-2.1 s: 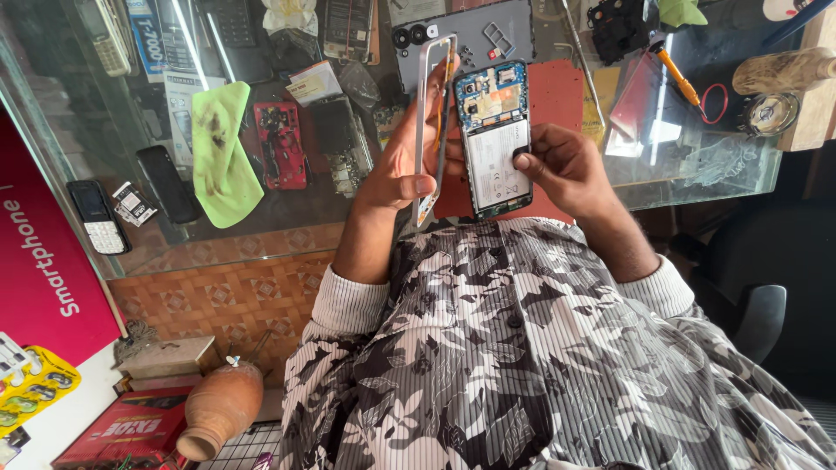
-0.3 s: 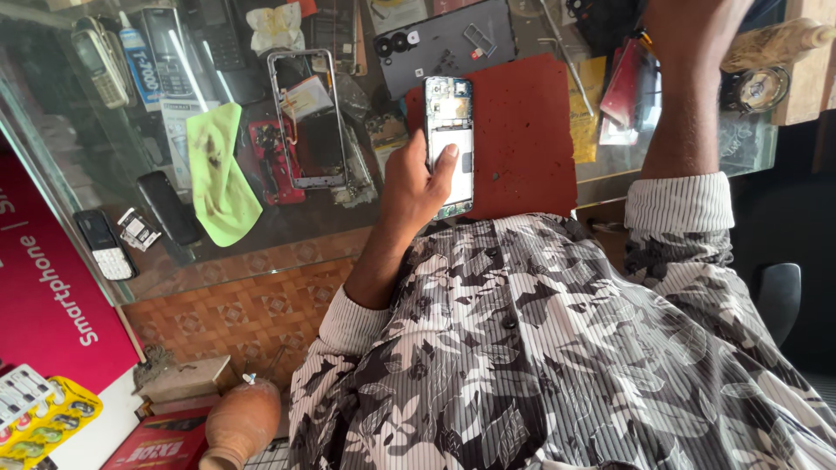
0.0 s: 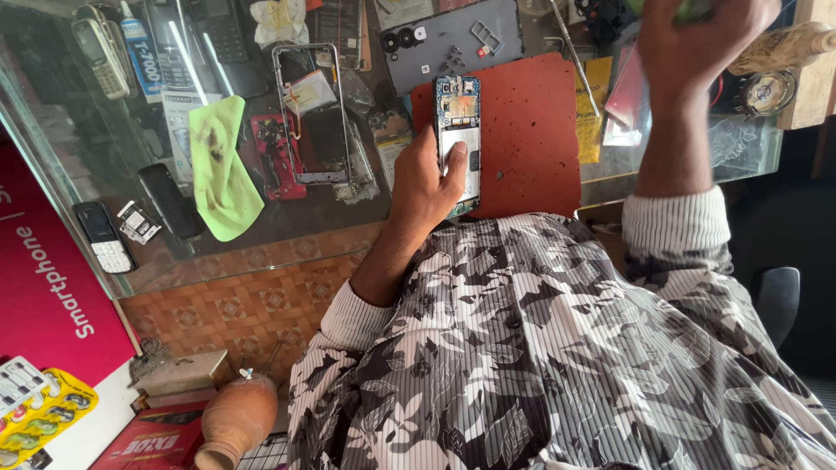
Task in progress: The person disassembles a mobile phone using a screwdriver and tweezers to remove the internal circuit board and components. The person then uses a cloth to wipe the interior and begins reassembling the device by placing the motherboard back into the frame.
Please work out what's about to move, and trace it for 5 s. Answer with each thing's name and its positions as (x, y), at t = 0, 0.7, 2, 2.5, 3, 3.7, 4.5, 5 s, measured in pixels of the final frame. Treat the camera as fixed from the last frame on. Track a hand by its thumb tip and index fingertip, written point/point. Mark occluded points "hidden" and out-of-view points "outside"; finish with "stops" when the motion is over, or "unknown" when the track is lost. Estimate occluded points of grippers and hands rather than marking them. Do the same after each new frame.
opened smartphone body with battery: (458, 144) (460, 141) (456, 141) (456, 141) (470, 136) (478, 136) stops
blue phone motherboard: (457, 102) (454, 97) (455, 99) (454, 98) (465, 94) (479, 95) (485, 97) (487, 92)
small crumpled green cloth: (679, 8) (472, 76) (544, 66) (471, 115) (602, 30) stops
left hand: (462, 143)/(453, 145) (463, 143)/(455, 135) (459, 143)/(455, 140) (457, 142)/(452, 130) (472, 144)/(471, 135) (481, 146)/(477, 128) (485, 149)/(477, 141) (490, 147)/(482, 135)
right hand: outside (488, 108)/(472, 84) (561, 65)/(566, 53) (496, 132)/(471, 129) (535, 112)/(533, 104) (498, 124)/(506, 114) (501, 124)/(507, 114) (495, 128)/(499, 118)

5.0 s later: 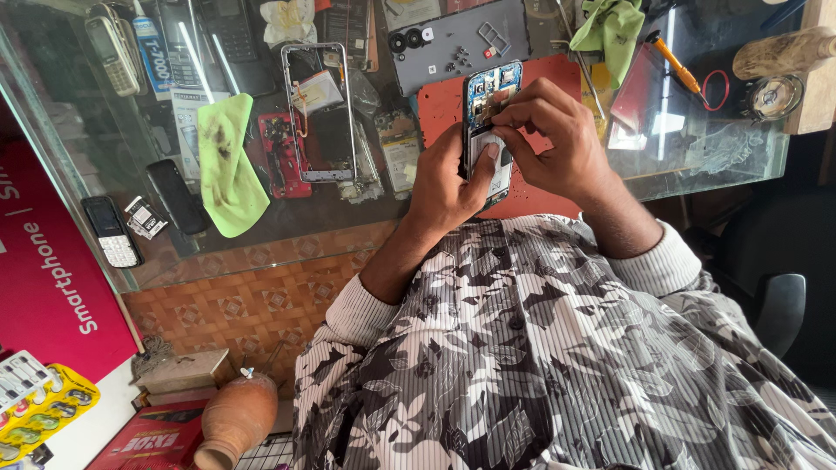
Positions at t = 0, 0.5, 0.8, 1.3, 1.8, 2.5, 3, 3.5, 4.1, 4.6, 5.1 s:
opened smartphone body with battery: (490, 136) (488, 138) (485, 142) (484, 146) (488, 145) (491, 150) (492, 149) (476, 147) (469, 145) (475, 155) (477, 157)
blue phone motherboard: (492, 93) (488, 91) (484, 96) (484, 99) (490, 103) (495, 106) (495, 105) (478, 100) (471, 99) (477, 110) (478, 116)
thin metal pry tool: (580, 57) (580, 57) (580, 57) (580, 57) (580, 57) (580, 57) (580, 57) (580, 57) (580, 57) (639, 97) (630, 121)
left hand: (495, 147)/(487, 135) (490, 146)/(488, 129) (478, 144)/(485, 124) (474, 134)/(487, 129) (483, 147)/(479, 140) (485, 151)/(487, 150) (485, 149)/(486, 150) (466, 144)/(477, 125) (461, 140)/(467, 137) (462, 150)/(476, 133) (469, 162)/(473, 149)
right hand: (500, 128)/(504, 118) (505, 133)/(506, 123) (508, 137)/(499, 116) (519, 154)/(497, 143) (636, 78)/(627, 71) (601, 90)/(601, 86) (616, 84)/(617, 75) (641, 78)/(652, 58) (605, 95)/(616, 97) (673, 88)/(685, 84) (630, 125)/(635, 117)

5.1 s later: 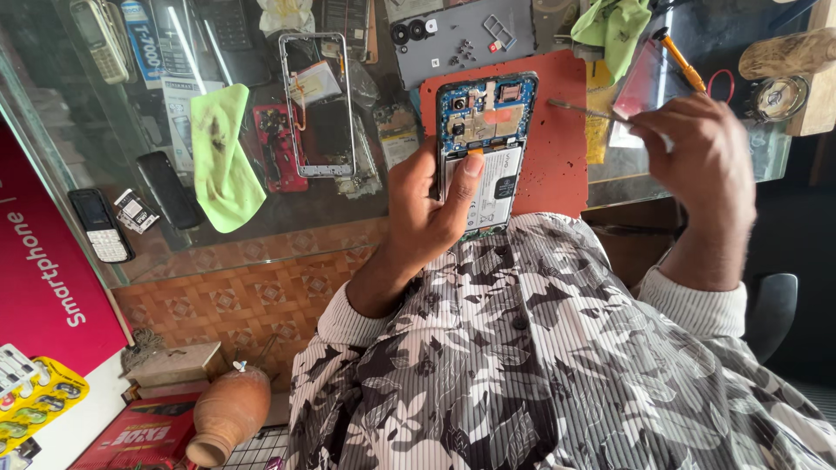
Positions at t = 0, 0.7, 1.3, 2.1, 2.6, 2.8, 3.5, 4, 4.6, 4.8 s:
opened smartphone body with battery: (482, 155) (517, 192) (519, 204) (520, 203) (518, 202) (526, 211) (532, 211) (521, 210) (506, 210) (500, 230)
blue phone motherboard: (485, 114) (531, 154) (535, 165) (536, 163) (532, 164) (544, 175) (552, 179) (538, 179) (535, 174) (544, 204)
thin metal pry tool: (640, 124) (707, 140) (696, 134) (688, 126) (690, 132) (692, 143) (717, 173) (710, 177) (706, 148) (681, 120)
left hand: (475, 160)/(478, 147) (505, 199)/(512, 189) (508, 211)/(513, 201) (509, 207)/(512, 205) (526, 213)/(518, 190) (529, 223)/(516, 197) (533, 228)/(519, 203) (524, 224)/(524, 191) (509, 225)/(514, 205) (516, 239)/(528, 221)
right hand: (634, 127)/(639, 119) (655, 144)/(686, 127) (633, 143)/(659, 129) (642, 139)/(663, 126) (640, 139)/(661, 128) (640, 143)/(666, 136) (641, 143)/(660, 155) (674, 157)/(695, 158) (660, 153)/(721, 110) (629, 161)/(662, 99)

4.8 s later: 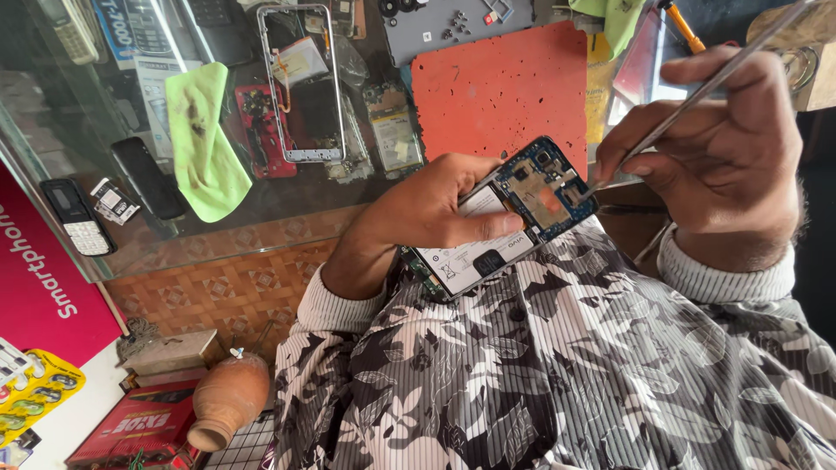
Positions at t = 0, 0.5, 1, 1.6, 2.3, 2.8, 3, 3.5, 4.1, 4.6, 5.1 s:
opened smartphone body with battery: (499, 219) (508, 224) (515, 229) (519, 229) (514, 177) (516, 173) (514, 160) (511, 171) (506, 161) stops
blue phone motherboard: (545, 191) (552, 196) (559, 204) (564, 207) (520, 136) (523, 139) (520, 132) (513, 125) (483, 135) (488, 133) (501, 144)
thin metal pry tool: (695, 98) (681, 111) (620, 111) (629, 113) (720, 199) (705, 250) (713, 209) (721, 108) (697, 226) (667, 231) (619, 260)
left hand: (515, 229)/(528, 209) (522, 233)/(536, 217) (531, 241)/(552, 213) (527, 243)/(549, 214) (517, 190)/(516, 151) (520, 188)/(503, 160) (523, 183)/(501, 161) (519, 178)/(524, 144) (517, 170)/(510, 130) (522, 171)/(514, 124) (536, 173)/(517, 153)
right hand: (636, 143)/(674, 75) (629, 179)/(637, 123) (613, 180)/(598, 124) (621, 164)/(616, 119) (664, 167)/(711, 165) (624, 177)/(654, 182) (639, 160)/(668, 150) (692, 106)/(722, 85) (625, 169)/(655, 172) (600, 167)/(623, 173) (564, 187)/(598, 191)

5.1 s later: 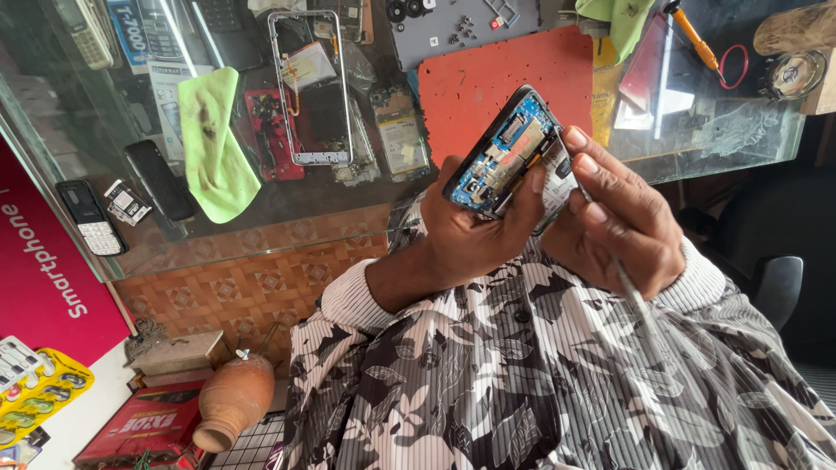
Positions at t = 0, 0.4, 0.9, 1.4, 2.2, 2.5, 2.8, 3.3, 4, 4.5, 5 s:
opened smartphone body with battery: (515, 167) (527, 164) (510, 164) (475, 154) (474, 161) (477, 160) (472, 158) (434, 154) (488, 191) stops
blue phone motherboard: (504, 150) (514, 154) (487, 126) (470, 103) (470, 113) (472, 112) (467, 110) (418, 105) (486, 144) (487, 156) (487, 151)
thin metal pry tool: (620, 268) (702, 216) (714, 110) (606, 55) (603, 69) stops
perforated steel tweezers: hidden hidden hidden hidden hidden hidden outside (545, 117) (687, 202) (670, 233) (661, 239)
left hand: (539, 179)/(520, 159) (549, 186)/(521, 177) (514, 174)/(508, 133) (461, 134)/(475, 104) (463, 148)/(474, 118) (465, 148)/(476, 118) (461, 144)/(470, 112) (418, 143)/(420, 110) (478, 190)/(490, 148) (484, 204)/(490, 162) (482, 201)/(486, 159)
right hand: (568, 193)/(601, 198) (633, 150)/(659, 156) (683, 114)/(705, 90) (595, 103)/(614, 77) outside outside outside (573, 130)/(578, 108) (626, 177)/(661, 163) (607, 199)/(662, 187) (589, 206)/(642, 197)

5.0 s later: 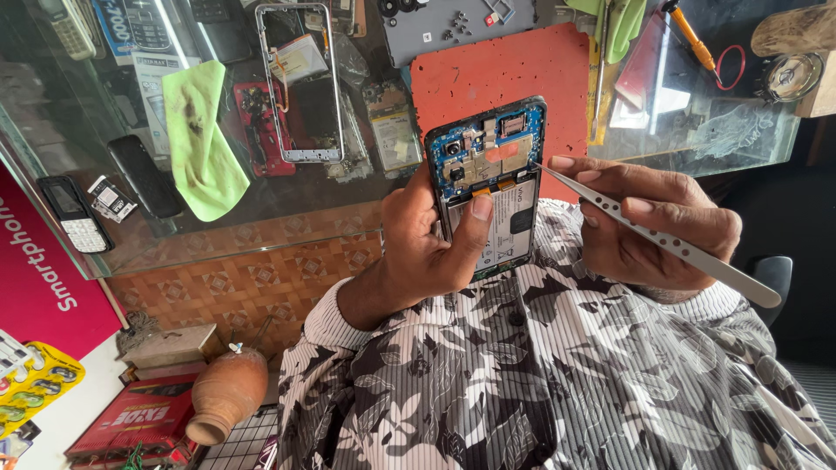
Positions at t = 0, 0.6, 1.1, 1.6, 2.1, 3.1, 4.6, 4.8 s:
opened smartphone body with battery: (487, 191) (492, 196) (494, 196) (500, 191) (502, 194) (496, 200) (478, 164) (479, 162)
blue phone motherboard: (486, 148) (490, 156) (496, 155) (502, 152) (502, 147) (505, 145) (543, 202) (571, 155)
perforated steel tweezers: (662, 238) (660, 261) (663, 256) (624, 265) (707, 194) (727, 101) (624, 246) (665, 184)
left hand: (481, 199)/(485, 155) (483, 206)/(486, 165) (487, 209)/(485, 178) (497, 203)/(489, 180) (493, 205)/(499, 182) (493, 178)/(472, 117) (456, 183)/(403, 102) (465, 164)/(431, 100)
right hand: (589, 204)/(645, 195) (575, 254)/(628, 230) (570, 240)/(626, 224) (555, 217)/(600, 215) (641, 156)/(671, 160) (675, 142)/(677, 123) (571, 180)/(612, 182) (607, 135)/(618, 134)

